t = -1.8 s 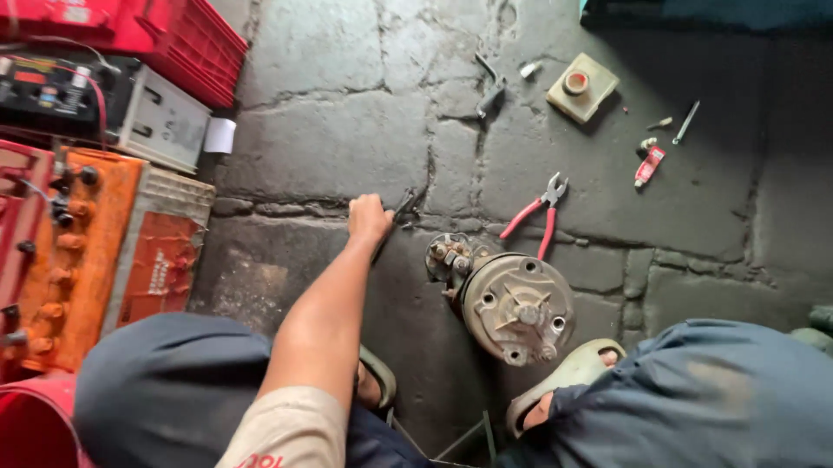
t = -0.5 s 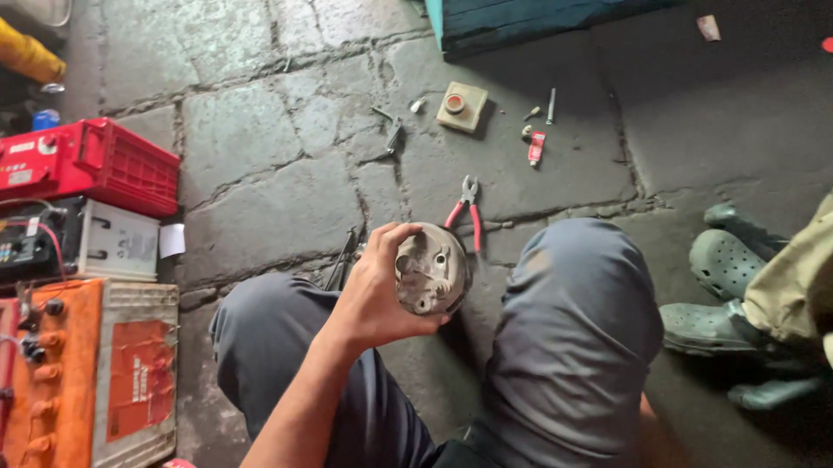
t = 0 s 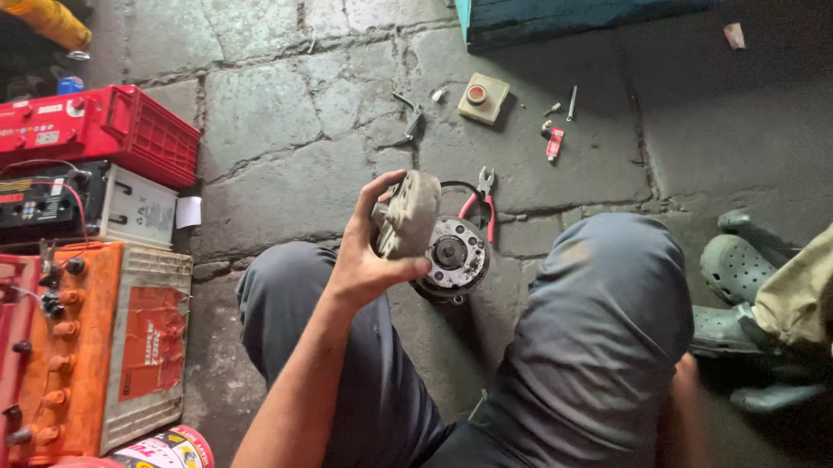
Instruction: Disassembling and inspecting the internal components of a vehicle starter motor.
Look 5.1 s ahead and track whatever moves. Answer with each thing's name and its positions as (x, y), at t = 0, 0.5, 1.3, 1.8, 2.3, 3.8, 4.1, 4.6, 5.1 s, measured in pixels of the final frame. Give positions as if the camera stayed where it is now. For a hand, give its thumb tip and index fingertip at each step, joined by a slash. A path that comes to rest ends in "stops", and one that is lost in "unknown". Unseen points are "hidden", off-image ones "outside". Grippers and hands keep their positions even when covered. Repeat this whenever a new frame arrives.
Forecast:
round metal end cover: (409, 217) (402, 232) (397, 251) (397, 242) (336, 249) (356, 249) (390, 259) (456, 268) (483, 281)
thin dark cover band: (461, 186) (537, 193) (522, 236) (539, 302) (524, 165) hidden hidden (366, 194) (366, 194)
left hand: (429, 268)/(401, 172) (323, 258)/(413, 204) (301, 314)/(404, 221) (311, 344)/(393, 215) (258, 345)/(328, 220) (262, 297)/(349, 217) (306, 307)/(379, 235) (369, 295)/(455, 243) (390, 291)/(468, 250)
right hand: (683, 335)/(678, 335) (658, 226)/(656, 185) (571, 222)/(562, 229) (683, 210)/(657, 233) (604, 162)/(598, 139) (480, 235)/(463, 228) (472, 274)/(457, 267) (481, 370)/(470, 268) (469, 351)/(465, 263)

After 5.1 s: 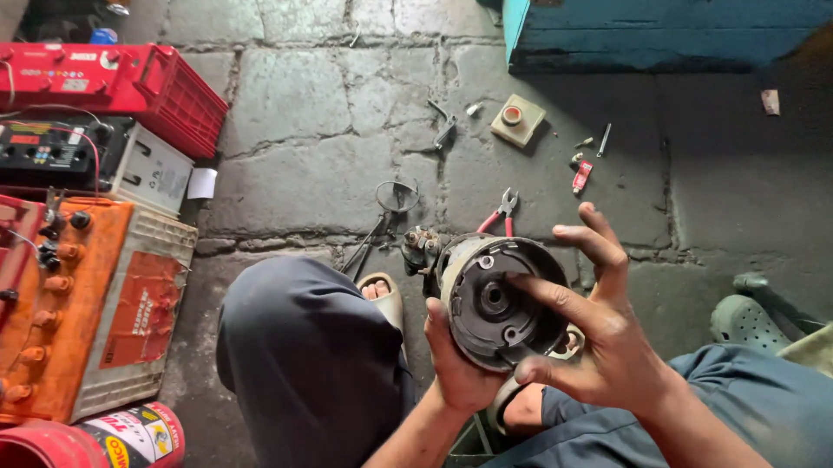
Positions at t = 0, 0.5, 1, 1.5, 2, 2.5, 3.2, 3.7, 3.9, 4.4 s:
round metal end cover: (502, 302) (503, 301) (508, 302) (517, 306) (484, 295) (502, 295) (501, 294) (578, 332) (559, 289) (548, 275)
left hand: (422, 299)/(507, 269) (421, 295)/(509, 271) (430, 300)/(515, 277) (443, 292)/(524, 279) (408, 297)/(494, 262) (425, 291)/(519, 267) (423, 273)/(550, 273) (521, 318)/(584, 364) (573, 356)/(590, 381) (579, 396)/(571, 381)
right hand: (512, 377)/(517, 282) (506, 373)/(504, 293) (505, 374)/(519, 284) (515, 384)/(519, 308) (696, 243)/(584, 264) (601, 256)/(575, 268) (601, 283)/(581, 279) (592, 304)/(599, 310) (583, 294)/(588, 300) (546, 304)/(550, 314)

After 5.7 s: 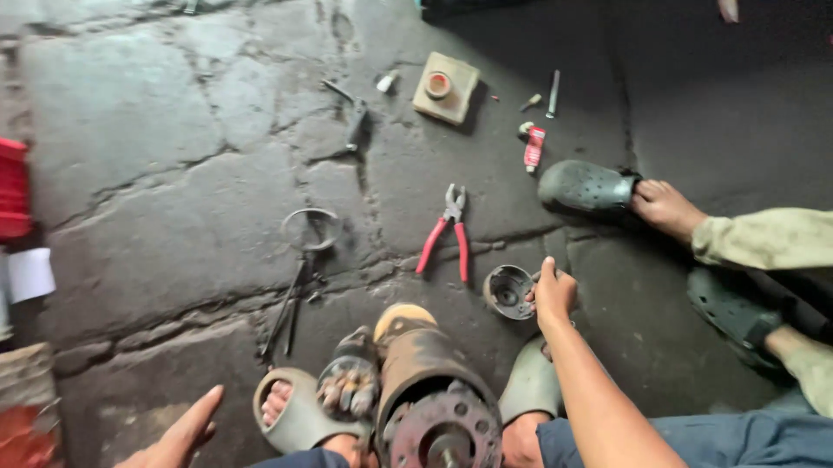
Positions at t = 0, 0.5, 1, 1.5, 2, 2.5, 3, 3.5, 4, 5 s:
starter motor body: (429, 403) (429, 403) (429, 403) (429, 403) (429, 403) (455, 376) (427, 409) (450, 419) (455, 415) (434, 430)
silver wrench: (586, 345) (586, 345) (586, 345) (552, 309) (548, 299) (520, 375) (461, 467) (531, 393) (486, 288) (544, 314)
right hand: (551, 258)/(537, 281) (608, 171)/(589, 193) (583, 315)/(587, 314) (563, 316)/(565, 311) (530, 269)/(535, 246) (513, 363)/(502, 355) (465, 441)/(458, 450) (491, 370)/(488, 369) (517, 222)/(520, 213) (506, 305)/(505, 313)

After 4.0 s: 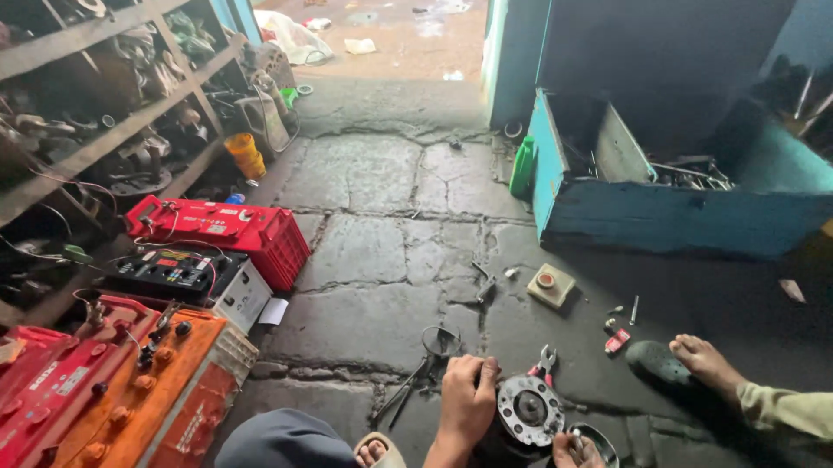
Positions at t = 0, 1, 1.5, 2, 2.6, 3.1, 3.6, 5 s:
starter motor body: (526, 411) (513, 390) (513, 390) (517, 389) (515, 374) stops
silver wrench: (577, 445) (589, 397) outside outside stops
dark thin washer: hidden hidden hidden hidden (545, 386) (558, 388) (575, 382) (539, 399)
brownish flat washer: hidden hidden hidden hidden hidden (523, 390) (503, 397) (515, 391)
left hand: (494, 360)/(495, 371) (469, 415)/(459, 373) (472, 393)/(468, 352) (500, 397)/(510, 357) (456, 370)/(469, 346) (513, 384)/(520, 372) (507, 400)/(496, 387) (508, 395)/(514, 382)
right hand: (614, 392)/(620, 389) (582, 408)/(579, 415) outside (555, 401)/(555, 383) (543, 402)/(549, 373) (560, 409)/(559, 373) (576, 397)/(576, 370) (545, 398)/(543, 391)

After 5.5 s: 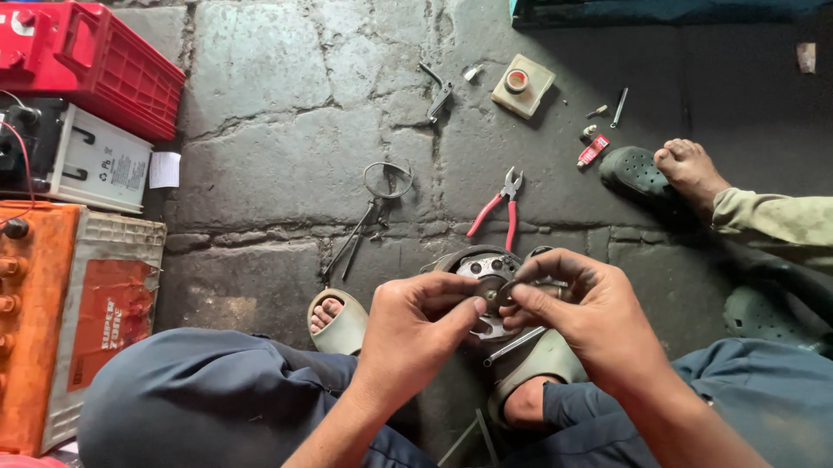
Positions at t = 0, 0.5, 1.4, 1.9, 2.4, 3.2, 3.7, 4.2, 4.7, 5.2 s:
starter motor body: (489, 283) (489, 283) (489, 283) (489, 283) (480, 313) (462, 286) (431, 279) (458, 284) (455, 270) (451, 268)
left hand: (480, 304)/(485, 287) (497, 306)/(504, 287) (432, 240)/(437, 218) (467, 302)/(476, 271) (453, 346)/(449, 249) (410, 350)/(415, 269) (382, 293)/(382, 281) (385, 334)/(389, 291) (358, 321)/(351, 280) (388, 316)/(383, 286)
right hand: (520, 292)/(514, 282) (524, 293)/(516, 282) (591, 244)/(599, 240) (722, 159)/(701, 165) (615, 212)/(545, 271) outside outside outside (618, 179)/(624, 160) (632, 173)/(643, 180)

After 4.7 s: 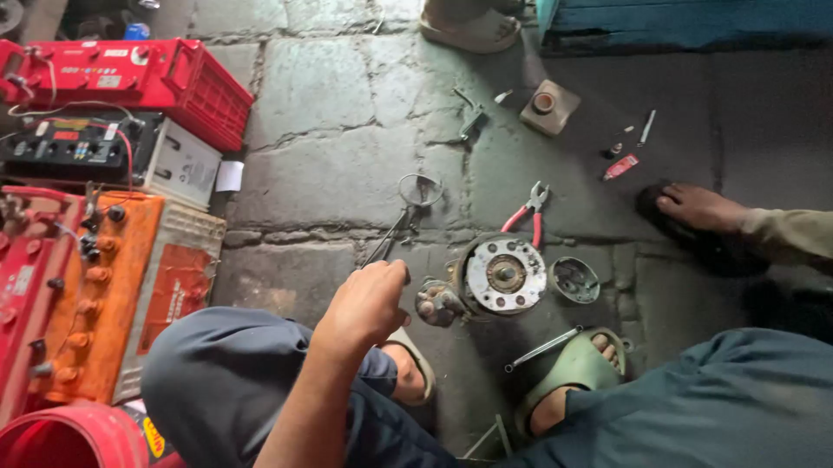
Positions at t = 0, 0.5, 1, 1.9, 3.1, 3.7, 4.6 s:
left hand: (408, 318)/(404, 281) (436, 312)/(433, 285) (451, 308)/(449, 299) (432, 311)/(435, 296) (424, 301)/(432, 293) (417, 299)/(424, 291) (528, 304)/(508, 215)
right hand: (660, 203)/(666, 185) (673, 196)/(686, 204) outside outside/(813, 153) (667, 200)/(683, 212) (771, 129)/(773, 134) (521, 236)/(516, 220)

